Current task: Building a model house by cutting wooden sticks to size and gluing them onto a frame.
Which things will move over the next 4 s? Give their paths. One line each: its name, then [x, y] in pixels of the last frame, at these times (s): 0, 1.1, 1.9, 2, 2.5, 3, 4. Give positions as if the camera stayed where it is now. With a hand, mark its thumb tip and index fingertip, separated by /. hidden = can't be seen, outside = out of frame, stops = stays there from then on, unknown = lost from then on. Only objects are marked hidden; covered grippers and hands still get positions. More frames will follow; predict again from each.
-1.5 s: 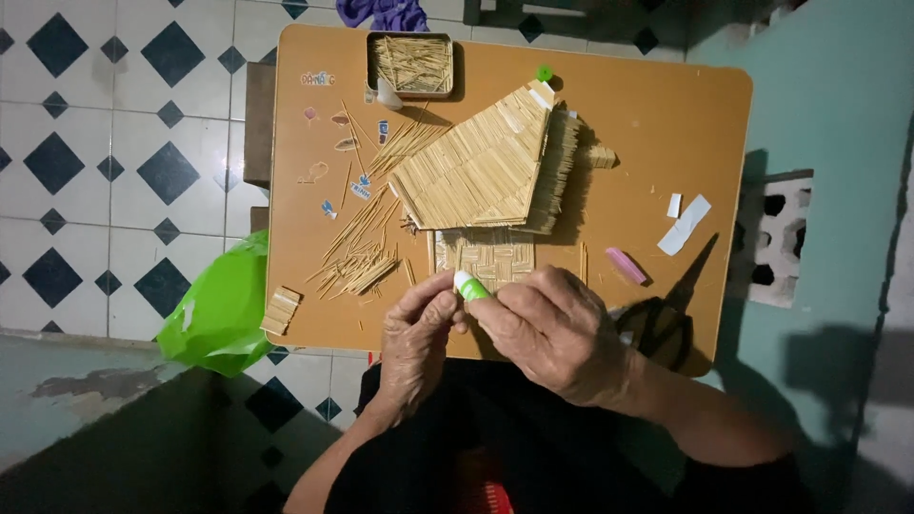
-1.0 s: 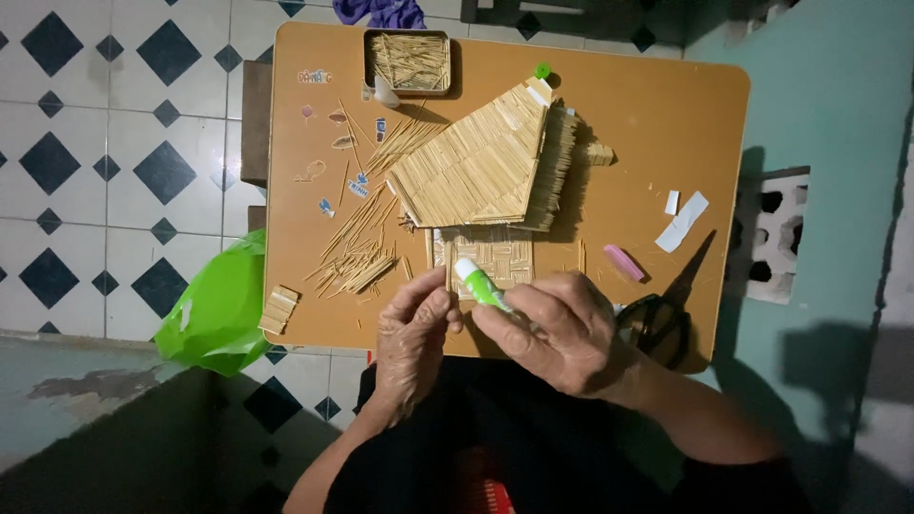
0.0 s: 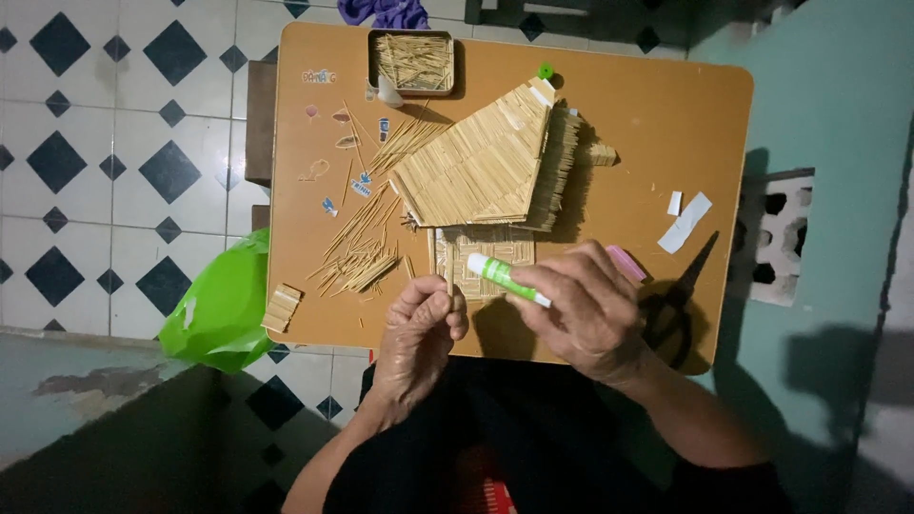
green and white glue stick: [507, 280] [496, 292] [492, 284] [484, 303] [491, 291] [661, 210] [639, 185]
right hand: [517, 289]/[517, 274] [506, 301]/[507, 285] [483, 294]/[482, 277] [483, 311]/[482, 298] [495, 299]/[491, 286] [668, 218]/[674, 204] [623, 198]/[640, 179]

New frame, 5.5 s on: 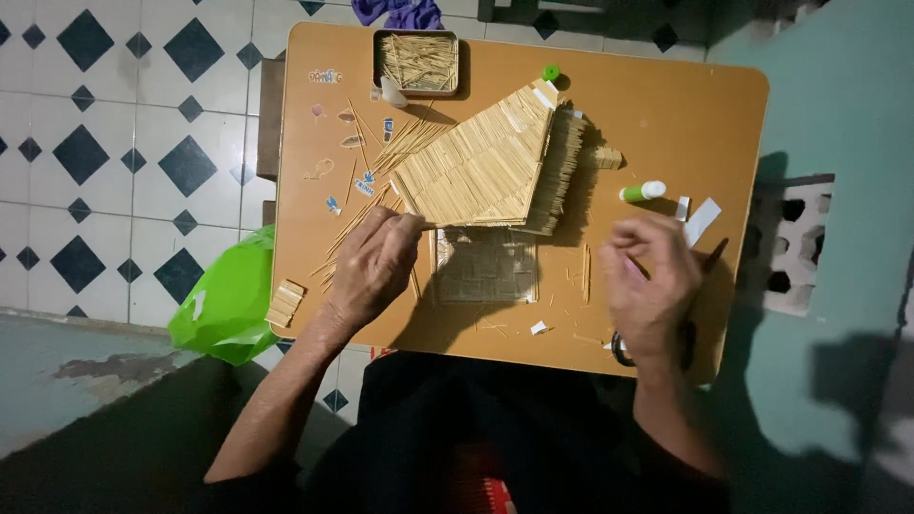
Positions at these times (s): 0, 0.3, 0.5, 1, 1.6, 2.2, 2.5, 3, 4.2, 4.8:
thin wooden stick: [468, 226] [492, 228] [493, 229] [491, 229] [491, 229] [487, 229] [479, 230] hidden hidden hidden
left hand: [411, 222]/[416, 226] [411, 221]/[426, 219] [409, 219]/[419, 218] [412, 219]/[427, 220] [416, 220]/[430, 215] [421, 219]/[436, 216] [403, 235]/[410, 228] [411, 251]/[409, 245] [413, 253]/[407, 242] [428, 238]/[418, 214]
right hand: [605, 234]/[618, 222] [558, 245]/[561, 234] [554, 247]/[557, 238] [555, 248]/[556, 239] [550, 249]/[550, 241] [541, 249]/[539, 241] [538, 244]/[536, 238] [425, 218]/[428, 222] [432, 222]/[433, 226] [439, 228]/[435, 222]

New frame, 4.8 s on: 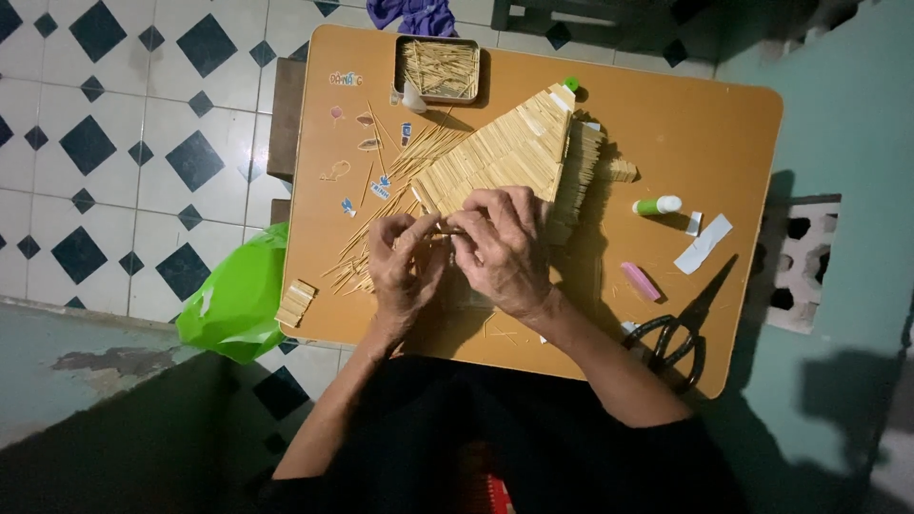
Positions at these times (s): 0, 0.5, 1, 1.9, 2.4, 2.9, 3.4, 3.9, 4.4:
thin wooden stick: hidden [493, 231] [449, 233] hidden hidden hidden hidden hidden [467, 228]
left hand: [441, 240]/[433, 216] [454, 266]/[454, 251] [442, 249]/[449, 235] [443, 239]/[448, 229] [446, 235]/[448, 231] [448, 234]/[448, 245] [448, 232]/[450, 236] stops
right hand: [454, 231]/[451, 224] [558, 199]/[555, 191] [461, 230]/[461, 228] [452, 222]/[456, 225] [454, 220]/[459, 228] [455, 223]/[457, 229] [455, 224]/[457, 229] [463, 229]/[459, 225] [474, 228]/[475, 216]

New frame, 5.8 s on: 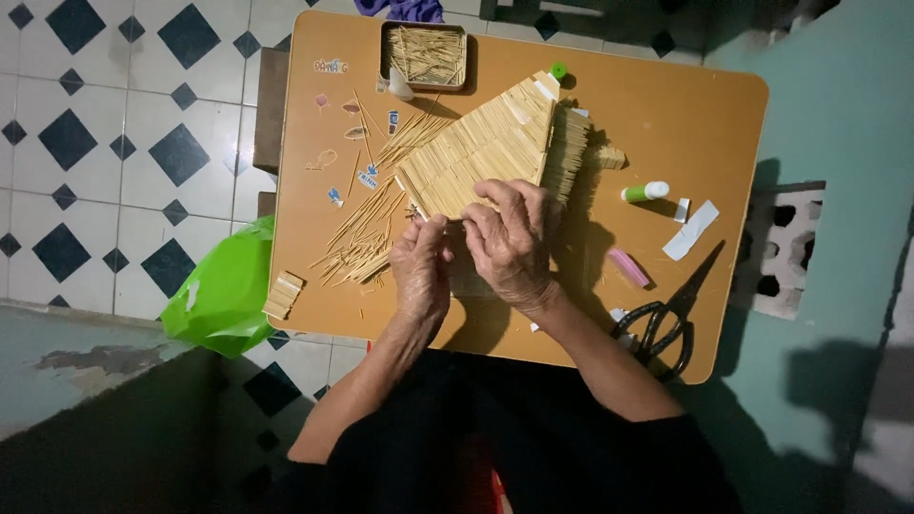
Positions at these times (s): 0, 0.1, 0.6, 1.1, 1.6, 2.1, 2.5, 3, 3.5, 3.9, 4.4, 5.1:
right hand: [466, 213]/[467, 215] [468, 215]/[467, 214] [485, 218]/[489, 207] [463, 214]/[461, 214] [467, 211]/[462, 213] [467, 210]/[460, 215] [465, 211]/[460, 213] [494, 219]/[492, 214] [466, 214]/[459, 210] stops

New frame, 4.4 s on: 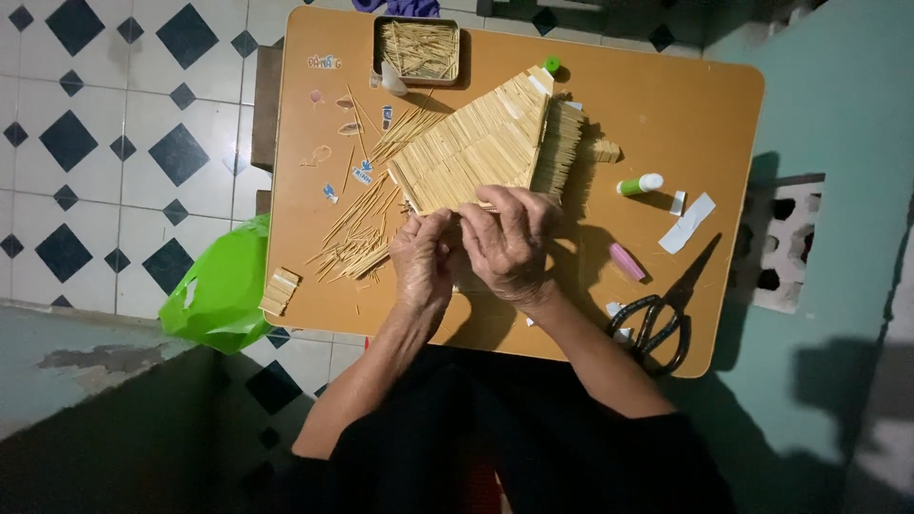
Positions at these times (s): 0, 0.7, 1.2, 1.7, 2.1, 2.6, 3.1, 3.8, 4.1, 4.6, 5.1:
left hand: [446, 211]/[433, 226] [449, 214]/[436, 226] [449, 213]/[437, 224] [448, 211]/[436, 227] [449, 212]/[439, 228] [448, 213]/[438, 225] [450, 213]/[439, 227] [468, 263]/[469, 263] [452, 270]/[446, 238] [452, 261]/[438, 211] [456, 254]/[430, 212]
right hand: [464, 209]/[462, 205] [461, 206]/[457, 208] [463, 200]/[459, 207] [464, 202]/[458, 209] [465, 204]/[457, 206] [471, 209]/[469, 202] [461, 216]/[463, 207] [497, 209]/[491, 205] [514, 215]/[504, 211] [482, 220]/[467, 210] [477, 222]/[468, 207]

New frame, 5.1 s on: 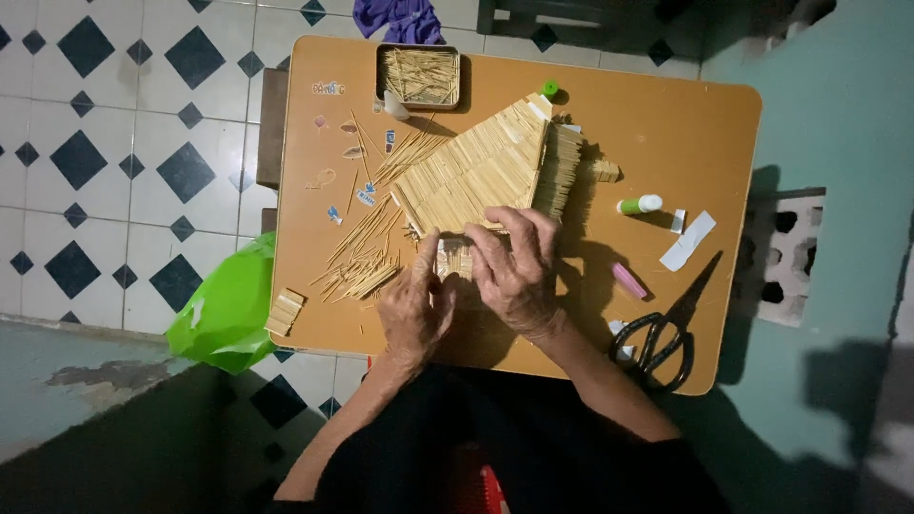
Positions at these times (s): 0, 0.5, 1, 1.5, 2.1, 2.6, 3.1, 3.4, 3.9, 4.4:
left hand: [455, 271]/[428, 231] [420, 256]/[422, 237] [443, 233]/[453, 234] [443, 229]/[449, 233] [437, 228]/[448, 233] [436, 228]/[450, 233] [434, 227]/[447, 230] [436, 224]/[451, 226] stops
right hand: [474, 241]/[465, 227] [480, 238]/[473, 226] [494, 238]/[487, 230] [497, 236]/[488, 230] [495, 239]/[489, 233] stops

